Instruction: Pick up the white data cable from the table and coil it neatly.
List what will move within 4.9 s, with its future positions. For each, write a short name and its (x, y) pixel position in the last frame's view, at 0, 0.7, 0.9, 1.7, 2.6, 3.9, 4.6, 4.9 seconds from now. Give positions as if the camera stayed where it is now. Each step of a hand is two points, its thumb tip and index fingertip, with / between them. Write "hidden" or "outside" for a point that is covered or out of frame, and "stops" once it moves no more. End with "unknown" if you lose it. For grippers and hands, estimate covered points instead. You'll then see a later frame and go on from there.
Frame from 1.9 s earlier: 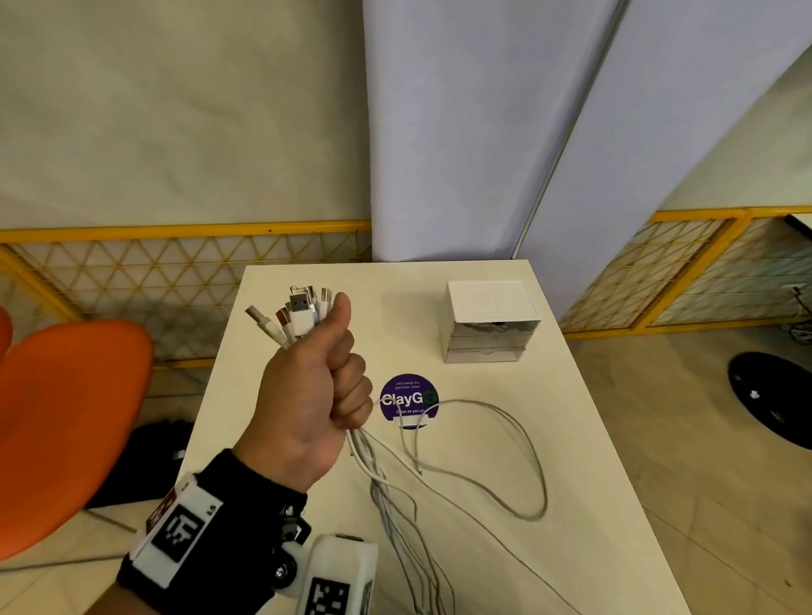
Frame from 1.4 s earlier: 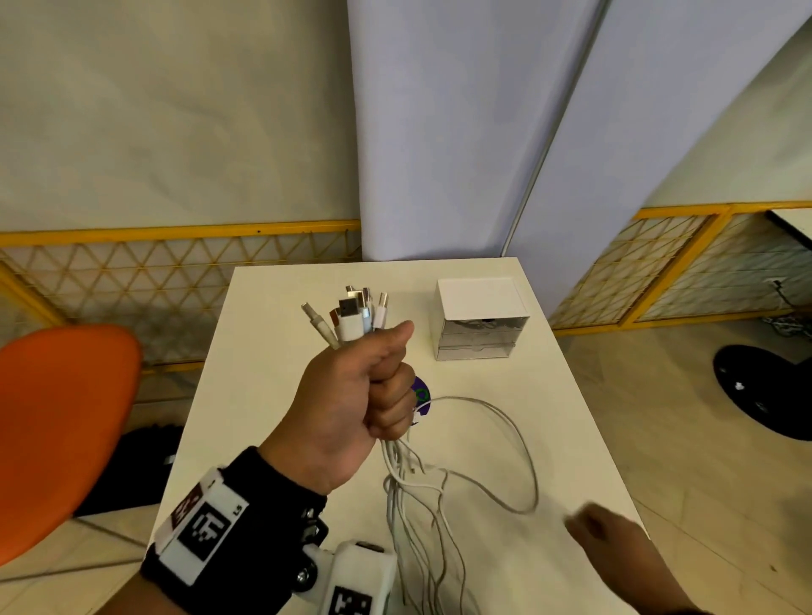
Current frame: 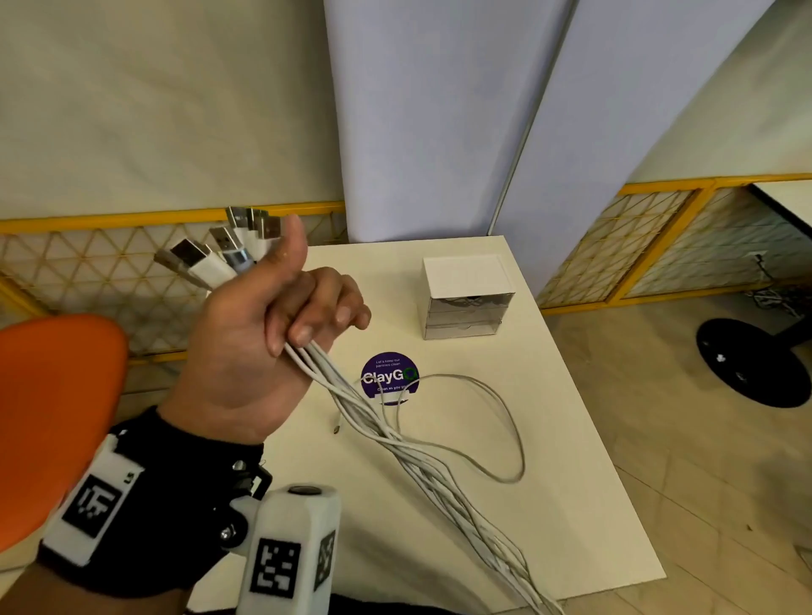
bundle of white USB cables: hidden hidden hidden (275, 376) (303, 362) (319, 407) hidden hidden
single white data cable: (520, 450) (520, 450) (520, 450) (520, 450) (413, 447) (500, 444) hidden hidden

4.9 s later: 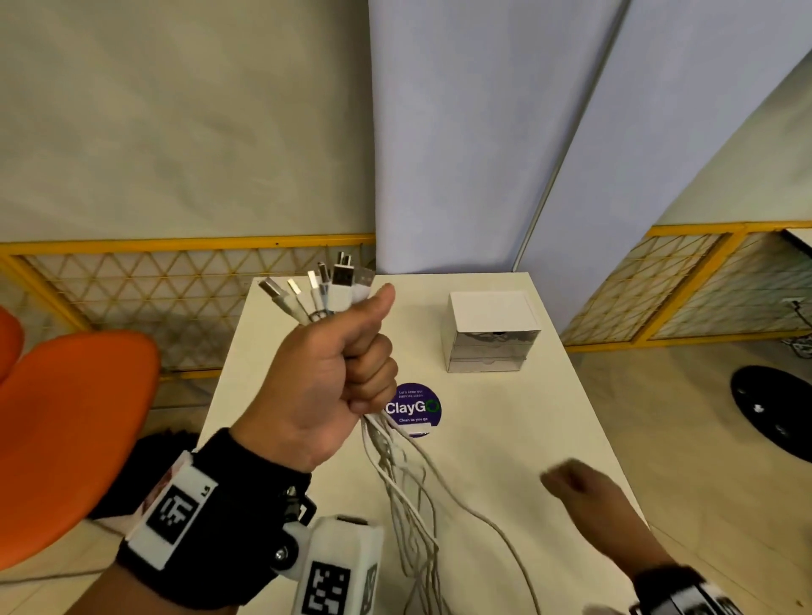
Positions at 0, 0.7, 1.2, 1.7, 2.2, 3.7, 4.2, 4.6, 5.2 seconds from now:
bundle of white USB cables: hidden (413, 422) (414, 421) (415, 420) (416, 418) (534, 231) (528, 238) (534, 229) (541, 193)

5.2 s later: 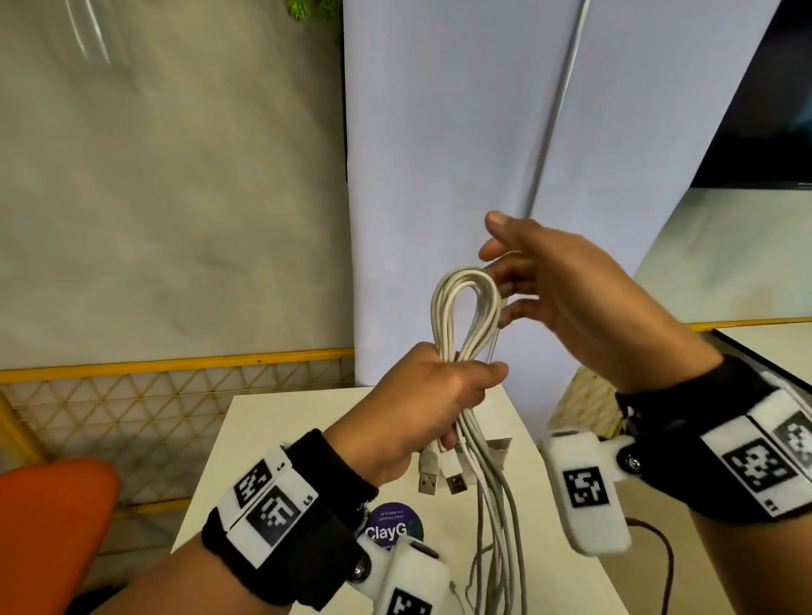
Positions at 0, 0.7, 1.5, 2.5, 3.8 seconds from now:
bundle of white USB cables: (467, 349) (484, 373) (476, 364) (422, 303) (477, 385)
left hand: (504, 369)/(470, 390) (525, 416)/(515, 420) (531, 399)/(527, 408) (467, 283)/(435, 347) (536, 453)/(481, 432)
right hand: (485, 227)/(476, 263) (432, 289)/(500, 299) (438, 239)/(511, 271) (470, 308)/(457, 318) (517, 462)/(578, 461)

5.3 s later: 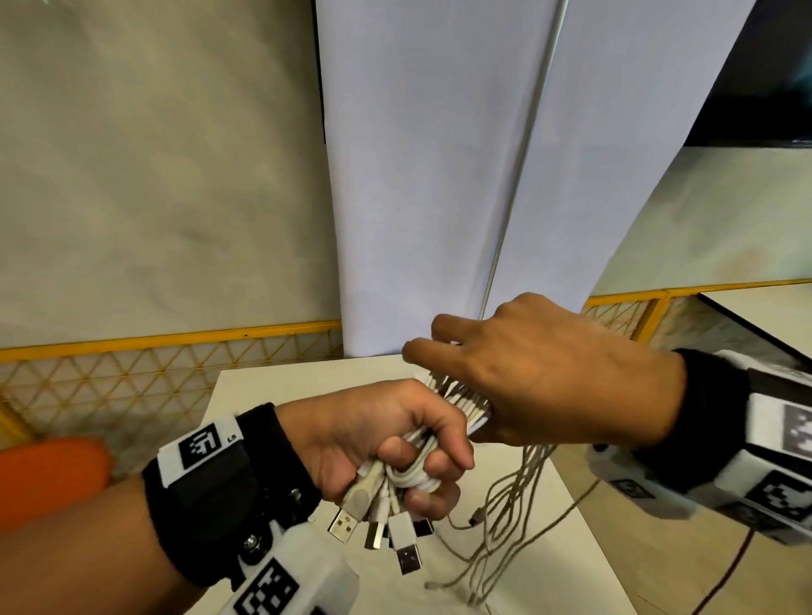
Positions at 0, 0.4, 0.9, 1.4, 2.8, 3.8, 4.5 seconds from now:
bundle of white USB cables: (438, 431) (432, 431) (435, 407) (451, 354) (362, 408) (403, 335) (417, 323)
left hand: (472, 482)/(430, 463) (471, 481)/(432, 474) (523, 432)/(511, 442) (520, 405)/(428, 394) (454, 383)/(416, 372) (450, 302)/(431, 331) (432, 238)/(432, 303)
right hand: (466, 437)/(425, 358) (475, 381)/(493, 373) (479, 299)/(495, 310) (468, 301)/(485, 298) (417, 339)/(434, 328) (438, 282)/(441, 257) (461, 275)/(435, 317)

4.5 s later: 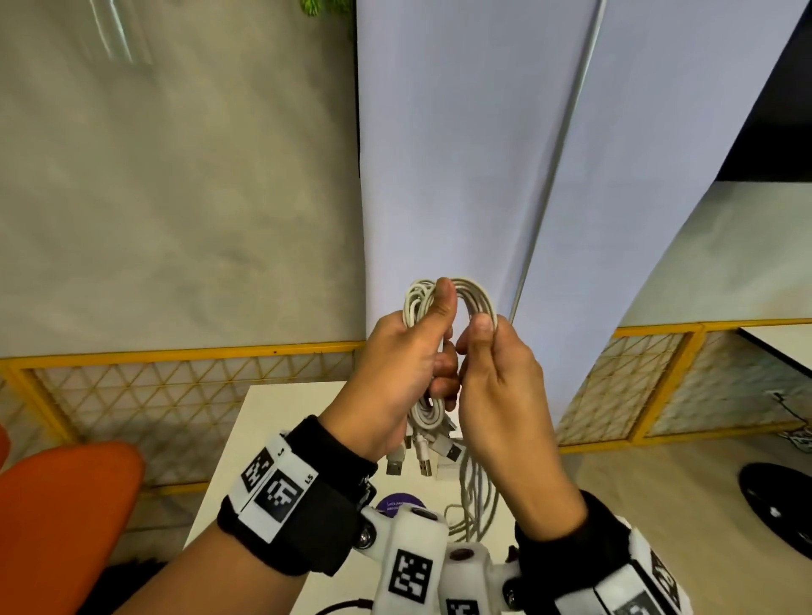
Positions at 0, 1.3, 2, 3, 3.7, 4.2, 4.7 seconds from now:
bundle of white USB cables: (438, 355) (419, 334) (425, 341) (429, 344) (433, 348) (431, 333) (399, 303)
left hand: (454, 278)/(452, 336) (462, 269)/(476, 325) (461, 260)/(444, 300) (479, 253)/(449, 285) (480, 262)/(473, 285) (476, 308)/(458, 345) (443, 257)/(429, 292)
right hand: (480, 312)/(455, 349) (430, 336)/(440, 346) (414, 375)/(437, 358) (396, 403)/(417, 413) (411, 386)/(429, 398) (398, 374)/(401, 354) (429, 402)/(452, 447)

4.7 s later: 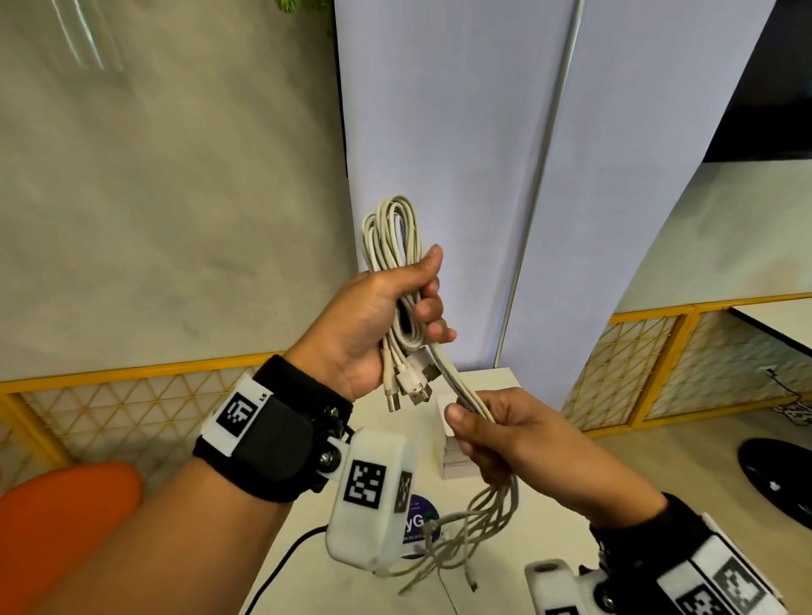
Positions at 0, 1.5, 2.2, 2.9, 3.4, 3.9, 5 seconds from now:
bundle of white USB cables: (401, 304) (406, 418) (438, 446) (558, 424) (487, 456) (470, 458) (442, 438)
left hand: (445, 253)/(432, 291) (452, 455)/(444, 447) (504, 492)/(468, 477) (599, 462)/(591, 466) (541, 455)/(521, 465) (532, 483)/(521, 470) (516, 436)/(515, 423)
right hand: (439, 405)/(465, 450) (462, 486)/(485, 477) (477, 430)/(509, 426) (574, 381)/(576, 355) (497, 386)/(486, 381) (481, 389)/(495, 383) (451, 358)/(444, 361)

